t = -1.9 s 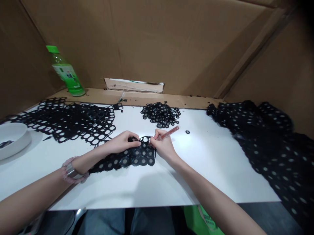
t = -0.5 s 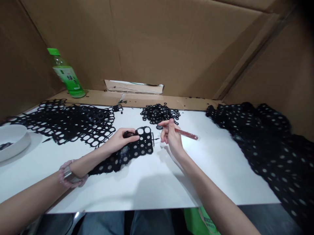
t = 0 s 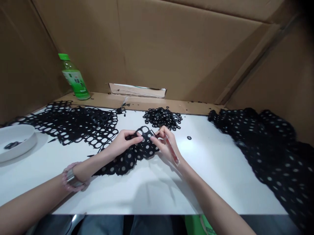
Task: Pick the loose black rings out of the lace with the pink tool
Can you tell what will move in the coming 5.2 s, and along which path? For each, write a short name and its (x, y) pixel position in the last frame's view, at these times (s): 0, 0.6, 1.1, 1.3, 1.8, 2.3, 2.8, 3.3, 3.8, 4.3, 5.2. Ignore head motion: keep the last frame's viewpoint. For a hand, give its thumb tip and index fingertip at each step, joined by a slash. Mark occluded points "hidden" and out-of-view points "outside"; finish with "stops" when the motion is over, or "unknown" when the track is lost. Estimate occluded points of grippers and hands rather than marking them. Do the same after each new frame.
black perforated lace strip: (132, 155) (133, 154) (130, 153) (129, 153) (129, 155) (131, 157) (128, 157) (127, 158) (130, 162) (131, 156) (129, 159)
pink pick tool: (171, 149) (177, 136) (171, 137) (171, 137) (173, 143) (172, 144) (170, 143) (172, 144) (169, 151) (183, 139) (167, 150)
left hand: (144, 139)/(142, 141) (142, 136)/(142, 137) (139, 132)/(139, 134) (139, 133)/(139, 134) (140, 135)/(139, 138) (140, 139)/(139, 142) (142, 134)/(136, 137) (140, 133)/(134, 138) (142, 139)/(137, 146) (142, 134)/(136, 143) (150, 126)/(150, 131)
right hand: (154, 135)/(163, 138) (161, 129)/(162, 128) (154, 135)/(157, 139) (152, 136)/(157, 140) (152, 138)/(157, 144) (151, 139)/(158, 147) (148, 139)/(154, 146) (149, 139)/(155, 145) (149, 142)/(153, 149) (170, 123)/(164, 124) (155, 136)/(165, 140)

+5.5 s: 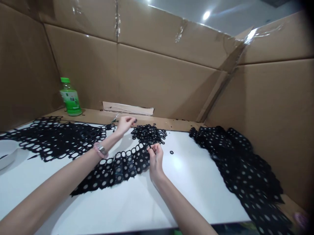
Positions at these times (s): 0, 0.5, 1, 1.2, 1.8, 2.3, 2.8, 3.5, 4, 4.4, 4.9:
black perforated lace strip: (115, 170) (116, 170) (115, 171) (116, 170) (119, 166) (119, 164) (127, 160) (128, 156) (131, 155) (135, 157) (135, 153)
pink pick tool: (156, 157) (157, 153) (155, 153) (155, 154) (162, 150) (158, 149) (159, 151) (166, 149) (164, 150) (164, 150) (165, 148)
left hand: (138, 120)/(139, 124) (147, 134)/(145, 140) (146, 145)/(142, 146) (143, 144)/(139, 151) (146, 132)/(145, 138) (143, 140)/(142, 138) (143, 140)/(144, 140) (147, 125)/(150, 133) (146, 136)/(146, 136) (149, 143)/(146, 146) (143, 121)/(144, 122)
right hand: (151, 146)/(155, 151) (151, 145)/(156, 150) (147, 144)/(155, 148) (146, 146)/(154, 149) (149, 144)/(157, 147) (146, 145)/(155, 147) (148, 145)/(156, 146) (152, 143)/(155, 142) (147, 144)/(152, 140) (149, 143)/(154, 142) (151, 145)/(154, 144)

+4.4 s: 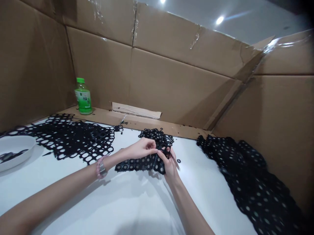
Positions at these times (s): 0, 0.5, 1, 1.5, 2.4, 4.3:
black perforated lace strip: (144, 164) (144, 160) (145, 160) (150, 162) (153, 160) (156, 157)
pink pick tool: (174, 160) (175, 157) (174, 156) (176, 158) (180, 156) (181, 157)
left hand: (159, 151)/(155, 153) (153, 126)/(153, 127) (157, 146)/(151, 149) (161, 151)/(159, 151) (158, 141)/(156, 150) (163, 144)/(160, 146)
right hand: (159, 151)/(164, 150) (161, 153)/(164, 152) (159, 152)/(163, 149) (161, 150)/(165, 149) (163, 151)/(165, 148) (168, 149)/(169, 149)

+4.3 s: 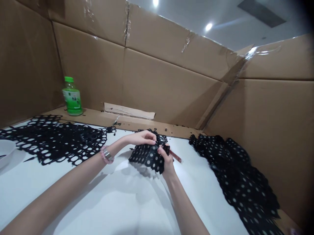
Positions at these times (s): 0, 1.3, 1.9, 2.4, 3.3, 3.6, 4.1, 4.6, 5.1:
black perforated lace strip: (149, 157) (157, 160) (151, 158) (158, 159) (161, 158) (155, 154) (158, 156) (160, 155) (161, 159)
pink pick tool: (174, 155) (179, 156) (172, 153) (177, 155) (181, 157) (174, 151) (175, 155) (182, 157) (183, 157)
left hand: (157, 144)/(153, 145) (159, 143)/(162, 144) (157, 145)/(153, 146) (160, 149)/(153, 152) (159, 146)/(160, 147) (160, 140)/(159, 142) (161, 144)/(158, 141) (154, 130)/(153, 133) (159, 144)/(159, 148)
right hand: (161, 149)/(162, 148) (164, 153)/(165, 152) (156, 150)/(163, 150) (161, 149)/(165, 147) (166, 151)/(170, 149) (158, 150)/(164, 147) (161, 147)/(165, 147) (165, 150)/(169, 147) (166, 151)/(167, 150)

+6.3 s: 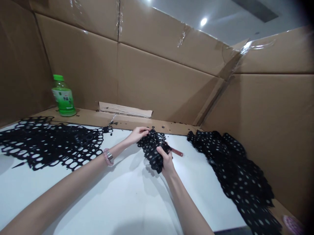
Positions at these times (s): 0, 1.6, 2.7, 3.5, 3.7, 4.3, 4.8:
black perforated lace strip: (156, 157) (157, 153) (157, 156) (160, 155) (162, 156) (152, 165) (135, 181)
pink pick tool: (176, 151) (176, 152) (180, 153) (182, 157) (183, 155) (174, 151) (188, 168)
left hand: (150, 131)/(151, 131) (158, 139)/(157, 143) (162, 145)/(159, 142) (156, 132)/(156, 137) (149, 127)/(151, 130) (147, 154)/(139, 158) (107, 177)/(98, 183)
right hand: (159, 147)/(162, 145) (162, 146)/(166, 147) (163, 145)/(165, 143) (166, 149)/(170, 148) (167, 148)/(169, 145) (157, 152)/(158, 151) (171, 146)/(162, 146)

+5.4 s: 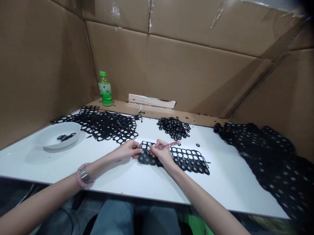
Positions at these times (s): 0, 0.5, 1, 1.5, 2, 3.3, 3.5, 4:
black perforated lace strip: (176, 159) (174, 158) (175, 157) (175, 155) (168, 155) (173, 154) (168, 153) (172, 154)
pink pick tool: (168, 145) (167, 145) (173, 145) (167, 146) (174, 145) (170, 148) (177, 145) (181, 146)
left hand: (145, 150)/(138, 154) (145, 150)/(139, 153) (144, 150)/(137, 153) (145, 149)/(141, 152) (143, 145)/(139, 149) (150, 150)/(144, 147) (149, 149)/(144, 146) (154, 151)/(150, 147)
right hand: (150, 145)/(157, 149) (148, 146)/(155, 149) (156, 148)/(161, 149) (153, 150)/(157, 152) (159, 148)/(164, 150) (154, 148)/(160, 153) (159, 145)/(165, 150) (164, 148)/(170, 150)

